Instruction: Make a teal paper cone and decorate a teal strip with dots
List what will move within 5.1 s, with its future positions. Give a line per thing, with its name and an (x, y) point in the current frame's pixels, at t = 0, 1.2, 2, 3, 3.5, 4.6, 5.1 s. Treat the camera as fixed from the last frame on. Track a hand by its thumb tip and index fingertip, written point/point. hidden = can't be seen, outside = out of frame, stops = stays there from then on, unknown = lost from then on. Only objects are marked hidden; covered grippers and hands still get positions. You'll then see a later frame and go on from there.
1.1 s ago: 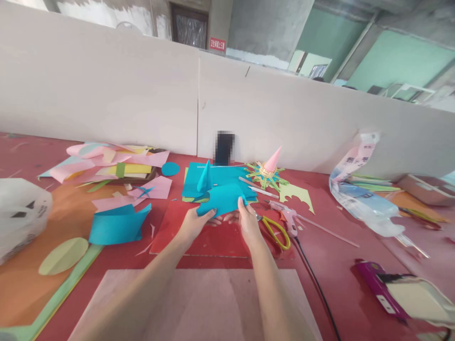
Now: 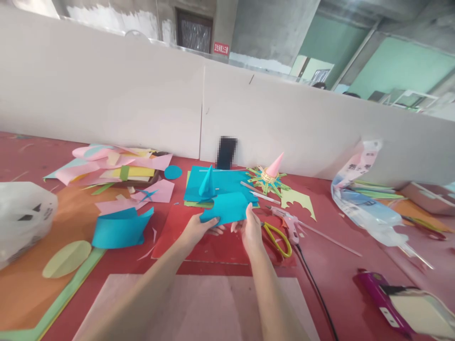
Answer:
left hand: (221, 218)/(221, 223) (222, 219)/(216, 230) (215, 216)/(213, 222) (214, 218)/(214, 226) (215, 215)/(214, 223) (218, 217)/(221, 229) (213, 213)/(212, 221)
right hand: (251, 204)/(239, 216) (233, 206)/(229, 216) (231, 211)/(228, 224) (227, 215)/(228, 224) (229, 215)/(228, 227) (240, 214)/(236, 226) (248, 213)/(244, 221)

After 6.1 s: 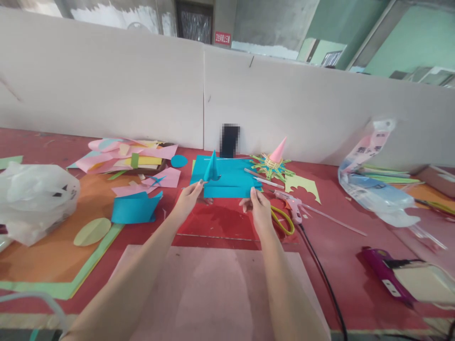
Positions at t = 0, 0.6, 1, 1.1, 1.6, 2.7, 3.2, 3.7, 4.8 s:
teal paper sheet with cutouts: (229, 186) (226, 190) (226, 186) (226, 185) (228, 184) (234, 188) (236, 189) (235, 190) (237, 194)
left hand: (205, 183)/(210, 186) (220, 197)/(220, 199) (218, 194)/(218, 195) (218, 193)/(218, 195) (214, 189)/(216, 192) (222, 204)/(224, 202) (224, 204)/(224, 205) (219, 197)/(223, 201) (219, 196)/(226, 210)
right hand: (253, 190)/(248, 199) (230, 195)/(228, 208) (243, 192)/(241, 201) (243, 192)/(240, 201) (245, 192)/(242, 200) (245, 193)/(251, 183) (245, 192)/(244, 188) (247, 192)/(244, 189) (236, 193)/(239, 208)

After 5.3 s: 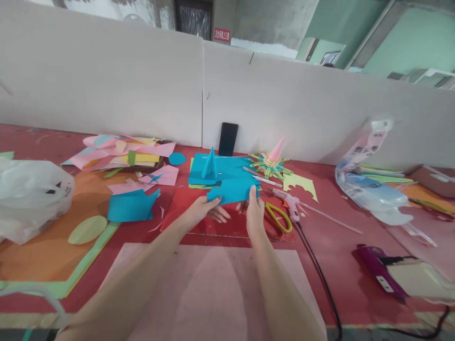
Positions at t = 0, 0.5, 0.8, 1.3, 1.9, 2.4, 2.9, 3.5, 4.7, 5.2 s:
teal paper sheet with cutouts: (233, 190) (232, 193) (227, 181) (235, 188) (249, 186) (240, 184) (223, 164) (220, 153) (236, 175) (224, 164)
scissors with yellow and red handles: (274, 215) (274, 215) (274, 215) (274, 215) (274, 215) (274, 215) (264, 204) (264, 206) (261, 189) (262, 187)
left hand: (222, 198)/(226, 211) (220, 197)/(228, 211) (223, 200)/(224, 201) (216, 189)/(209, 188) (251, 178)/(238, 175) (242, 178)/(238, 178) (220, 164)/(218, 163) (218, 153)/(212, 158) (235, 175)/(230, 172) (222, 163)/(216, 169)

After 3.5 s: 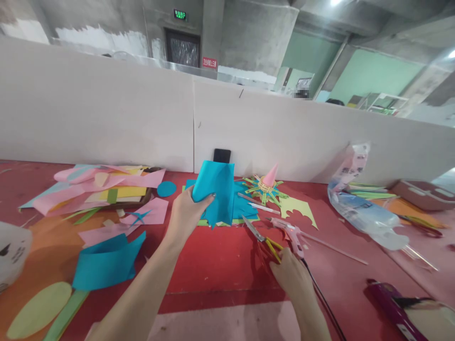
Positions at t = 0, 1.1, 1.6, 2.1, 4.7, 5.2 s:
teal paper sheet with cutouts: (215, 192) (234, 213) (221, 203) (219, 196) (212, 184) (213, 183)
scissors with yellow and red handles: (266, 242) (262, 230) (265, 230) (254, 233) (236, 248) (234, 248)
left hand: (214, 194)/(206, 198) (233, 215)/(227, 208) (219, 202)/(212, 209) (215, 198)/(212, 202) (209, 189)/(204, 197) (209, 188)/(203, 199)
right hand: (278, 263)/(278, 259) (246, 229)/(252, 232) (252, 228)/(252, 227) (244, 232)/(244, 235) (228, 244)/(224, 255) (226, 245)/(225, 258)

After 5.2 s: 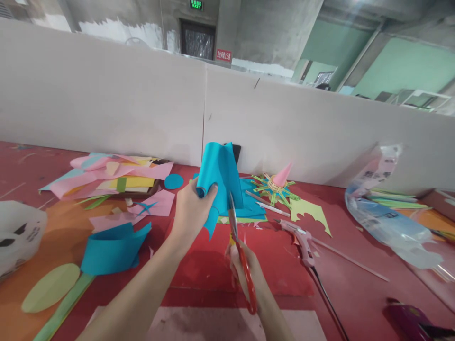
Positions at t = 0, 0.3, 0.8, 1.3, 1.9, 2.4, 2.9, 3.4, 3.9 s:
teal paper sheet with cutouts: (220, 179) (221, 180) (220, 180) (220, 180) (221, 181) (233, 192) (237, 195) stops
left hand: (216, 184)/(209, 195) (217, 184)/(210, 195) (216, 185)/(211, 195) (215, 185)/(210, 195) (217, 186)/(212, 193) (228, 195)/(220, 206) (231, 198)/(227, 207) stops

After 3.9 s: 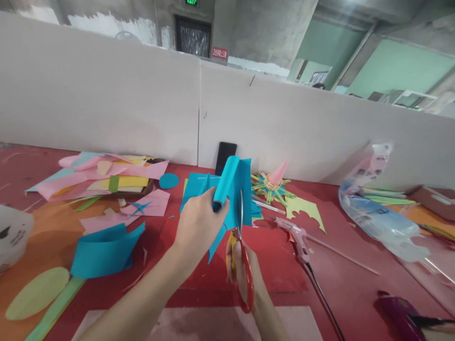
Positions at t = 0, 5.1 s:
teal paper sheet with cutouts: (233, 194) (249, 209)
left hand: (226, 199)/(221, 207) (246, 212)/(238, 225)

